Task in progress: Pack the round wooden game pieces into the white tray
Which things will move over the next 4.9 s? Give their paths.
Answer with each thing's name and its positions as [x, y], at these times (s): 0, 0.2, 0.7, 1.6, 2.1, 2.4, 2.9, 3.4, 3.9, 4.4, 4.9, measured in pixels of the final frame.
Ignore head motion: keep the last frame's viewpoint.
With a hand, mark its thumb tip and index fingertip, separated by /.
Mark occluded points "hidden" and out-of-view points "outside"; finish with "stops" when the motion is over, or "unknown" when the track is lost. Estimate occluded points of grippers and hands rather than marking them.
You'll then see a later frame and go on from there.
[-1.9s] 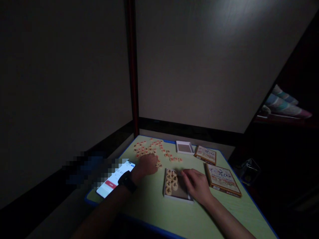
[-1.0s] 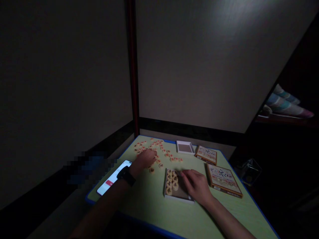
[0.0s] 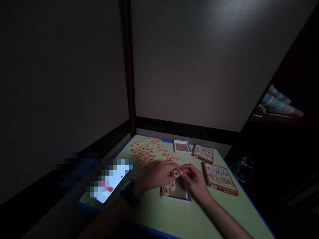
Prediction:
round wooden piece with black character: [176, 173] [178, 174] [179, 179] [180, 195] [174, 194] stops
left hand: [175, 176]/[180, 175] [179, 181]/[179, 170] [176, 177]/[173, 170] [161, 166]/[158, 174] [162, 178]/[157, 188] [164, 180]/[158, 190] [165, 182]/[158, 193] [166, 177]/[161, 189] [169, 170]/[167, 174] [172, 178]/[174, 176] [170, 179]/[171, 179]
right hand: [179, 171]/[180, 170] [180, 173]/[181, 170] [177, 183]/[175, 178] [184, 192]/[180, 193] [180, 194]/[178, 193] [180, 193]/[179, 193] [180, 193]/[179, 194] [183, 174]/[181, 174] [154, 151]/[151, 153] [137, 146]/[133, 147] [149, 141]/[146, 142]

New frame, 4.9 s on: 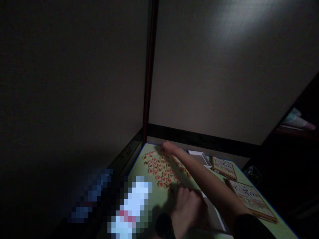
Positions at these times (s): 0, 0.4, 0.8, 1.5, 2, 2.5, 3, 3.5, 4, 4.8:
small round wooden piece with dark character: hidden [180, 184] [178, 185] [174, 185] [205, 180] [212, 191] [212, 196] [208, 222] stops
left hand: [197, 202]/[196, 201] [224, 236]/[217, 228] [223, 238]/[217, 228] [221, 233]/[215, 228] [199, 189]/[201, 190] [211, 196]/[214, 192] [208, 192]/[210, 192] [191, 180]/[191, 190] [191, 181]/[189, 189] [192, 183]/[189, 190]
right hand: [164, 153]/[160, 153] [171, 173]/[167, 175] [169, 196]/[170, 190] [180, 187]/[170, 187] [204, 182]/[203, 182] unknown

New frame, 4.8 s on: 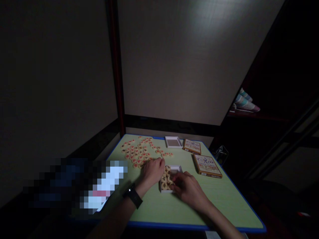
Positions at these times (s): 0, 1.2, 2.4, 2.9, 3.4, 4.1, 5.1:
small round wooden piece with dark character: [172, 184] [173, 177] [153, 163] stops
left hand: [162, 160]/[161, 166] [162, 160]/[161, 167] [173, 180]/[172, 183] [176, 182]/[174, 183] [177, 181]/[175, 181] [176, 180]/[174, 181] [174, 184]/[172, 186]
right hand: [173, 187]/[172, 183] [175, 178]/[174, 177] [154, 156]/[151, 158] [147, 161]/[147, 161] [144, 156]/[144, 157] [144, 150]/[141, 152] [135, 152]/[135, 152]

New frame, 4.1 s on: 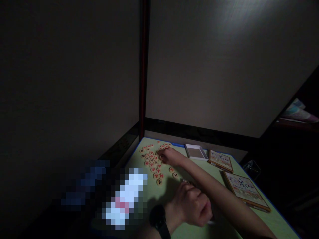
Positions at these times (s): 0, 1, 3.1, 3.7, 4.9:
left hand: [207, 206]/[204, 205] [208, 214]/[205, 216] [210, 204]/[201, 207] [185, 170]/[187, 180] [203, 197]/[201, 202]
right hand: [164, 158]/[161, 160] [155, 159]/[154, 159] [148, 150]/[149, 150] [206, 187]/[198, 182] [173, 159]/[169, 160]

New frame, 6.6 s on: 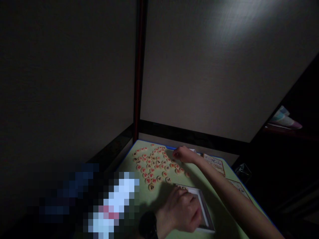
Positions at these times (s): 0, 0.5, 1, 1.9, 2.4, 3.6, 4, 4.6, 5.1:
round wooden piece with red character: hidden hidden hidden [182, 169] [190, 181] [183, 176] [186, 178] [191, 186] [189, 191]
left hand: [198, 210]/[194, 209] [200, 210]/[194, 205] [194, 204]/[192, 203] [176, 166]/[178, 163] [189, 181]/[187, 174] [184, 175]/[182, 174] [188, 180]/[186, 176] [192, 184]/[190, 185] [180, 181]/[175, 187]
right hand: [179, 158]/[174, 160] [159, 149]/[158, 150] [153, 144]/[153, 146] [185, 171]/[181, 170] [191, 184]/[187, 177] [196, 198]/[189, 195] [196, 197]/[189, 191] [193, 190]/[189, 183] [192, 195]/[187, 190]

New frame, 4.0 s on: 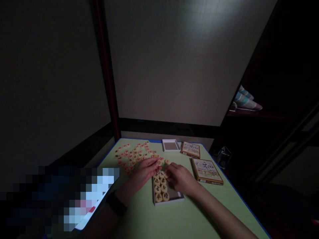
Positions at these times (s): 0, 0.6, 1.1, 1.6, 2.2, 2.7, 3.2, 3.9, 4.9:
round wooden piece with red character: [160, 163] [165, 169] [167, 175] stops
left hand: [160, 164]/[161, 162] [165, 167]/[165, 169] [157, 168]/[155, 174] [157, 167]/[155, 174] [126, 146]/[125, 144] [131, 148]/[131, 147] [138, 146]/[136, 143] [148, 144]/[149, 146] [142, 181]/[145, 181]
right hand: [173, 179]/[166, 175] [166, 172]/[163, 167] [169, 177]/[165, 175] [172, 177]/[164, 168] [176, 162]/[172, 160] [175, 162]/[171, 162] [175, 162]/[171, 162] [177, 161]/[171, 161] [162, 159]/[162, 163]

